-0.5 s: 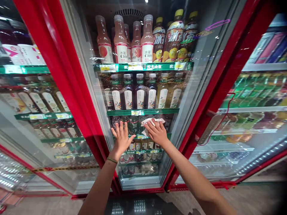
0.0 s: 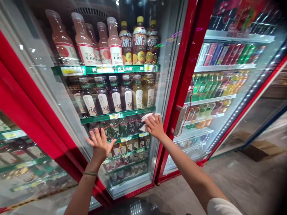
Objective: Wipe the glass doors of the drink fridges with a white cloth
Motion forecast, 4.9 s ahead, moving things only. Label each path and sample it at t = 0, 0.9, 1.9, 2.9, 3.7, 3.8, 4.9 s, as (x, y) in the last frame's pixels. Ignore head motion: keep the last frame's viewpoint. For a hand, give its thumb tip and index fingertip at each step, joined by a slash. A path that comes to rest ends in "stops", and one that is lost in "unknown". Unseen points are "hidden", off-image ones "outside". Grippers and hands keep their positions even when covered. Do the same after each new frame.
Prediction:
white cloth: (149, 120) (141, 117) (160, 107) (110, 111) (75, 123) (85, 123) (89, 143)
left hand: (115, 139)/(102, 129) (115, 139)/(104, 129) (141, 125)/(135, 114) (82, 132)/(79, 117) (59, 142)/(45, 129) (60, 142)/(46, 129) (66, 159)/(59, 148)
right hand: (146, 127)/(143, 121) (134, 126)/(131, 119) (158, 118)/(154, 111) (106, 118)/(97, 109) (81, 130)/(63, 125) (85, 134)/(70, 129) (91, 150)/(78, 146)

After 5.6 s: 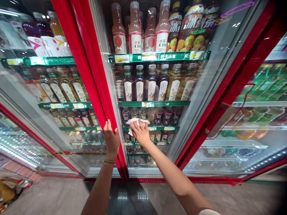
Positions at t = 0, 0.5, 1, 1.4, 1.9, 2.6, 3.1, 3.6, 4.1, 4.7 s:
white cloth: (137, 124) (130, 121) (148, 117) (168, 114) (176, 117) (195, 114) (193, 119) (180, 121) (190, 132) (175, 134)
left hand: (116, 128)/(109, 120) (113, 126)/(108, 117) (122, 130)/(121, 120) (140, 123)/(139, 114) (145, 124)/(141, 113) (148, 124)/(144, 114) (149, 126)/(145, 116) (149, 128)/(145, 117) (149, 137)/(147, 132) (147, 142)/(147, 137)
right hand: (136, 130)/(133, 123) (130, 126)/(126, 119) (142, 124)/(138, 117) (159, 120)/(159, 113) (172, 121)/(171, 114) (185, 119)/(187, 112) (183, 122)/(183, 114) (179, 123)/(179, 116) (181, 134)/(184, 127) (168, 136)/(168, 131)

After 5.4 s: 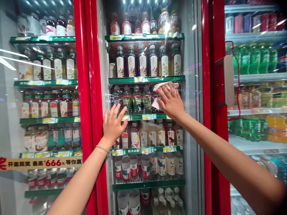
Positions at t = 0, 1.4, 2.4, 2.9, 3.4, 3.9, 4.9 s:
white cloth: (163, 92) (116, 97) (114, 115) (113, 127) (120, 131) (132, 128) (161, 127)
left hand: (127, 119)/(126, 108) (119, 136)/(120, 127) (109, 147)/(114, 141) (95, 142)/(99, 131) (96, 142)/(100, 129) (111, 139)/(112, 125) (137, 134)/(139, 123)
right hand: (155, 105)/(153, 93) (119, 111)/(109, 104) (115, 123)/(103, 118) (115, 135)/(105, 125) (120, 142)/(110, 134) (132, 135)/(125, 125) (161, 133)/(156, 122)

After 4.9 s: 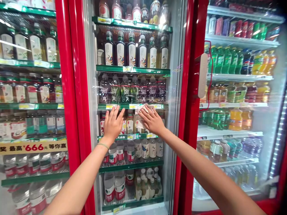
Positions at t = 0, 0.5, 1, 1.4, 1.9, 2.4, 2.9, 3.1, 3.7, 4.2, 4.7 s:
white cloth: (144, 114) (166, 107) (175, 108) (169, 118) (171, 123) (152, 129) (146, 133) (153, 115) (132, 131) (136, 122) (136, 122)
left hand: (123, 119)/(125, 109) (123, 120)/(125, 109) (124, 120)/(125, 110) (124, 120)/(125, 109) (139, 132)/(146, 124) (131, 136)/(135, 127) (117, 137)/(119, 128) (116, 137)/(118, 129) (115, 137)/(118, 129) (115, 138)/(117, 129) (114, 138)/(116, 131)
right hand: (145, 119)/(141, 110) (160, 114)/(160, 104) (165, 115)/(167, 105) (163, 124)/(162, 115) (166, 131)/(166, 122) (151, 135)/(149, 126) (146, 141)/(141, 133) (148, 126)/(148, 116) (133, 137)/(126, 131) (133, 132)/(128, 123) (135, 129)/(130, 120)

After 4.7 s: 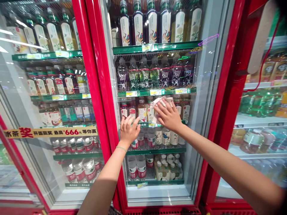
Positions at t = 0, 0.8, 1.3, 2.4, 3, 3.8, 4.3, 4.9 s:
white cloth: (161, 107) (138, 119) (131, 108) (128, 121) (146, 127) (142, 127) (127, 136) (131, 152)
left hand: (138, 125)/(139, 118) (121, 117)/(124, 112) (110, 113)/(111, 109) (113, 132)/(108, 121) (113, 135)/(109, 122) (114, 136)/(110, 125) (115, 152)/(113, 141) (113, 153)/(112, 142)
right hand: (159, 115)/(155, 106) (141, 126)/(132, 120) (132, 121)/(123, 113) (129, 132)/(120, 127) (146, 139)/(139, 133) (141, 138)/(135, 131) (129, 149)/(121, 142) (135, 157)/(126, 153)

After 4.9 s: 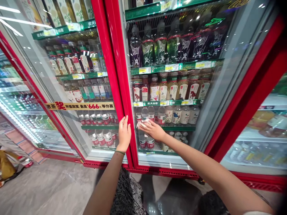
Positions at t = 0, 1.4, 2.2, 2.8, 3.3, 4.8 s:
white cloth: (143, 125) (181, 104) (210, 109) (193, 122) (208, 130) (173, 109)
left hand: (129, 124)/(127, 116) (156, 127)/(150, 117) (157, 127)/(151, 118) (159, 126)/(150, 117) (160, 128)/(152, 120) (146, 134)/(147, 128)
right hand: (146, 129)/(138, 126) (176, 114)/(174, 106) (199, 115)/(202, 106) (192, 125)/(190, 118) (196, 132)/(202, 126) (170, 119)/(165, 113)

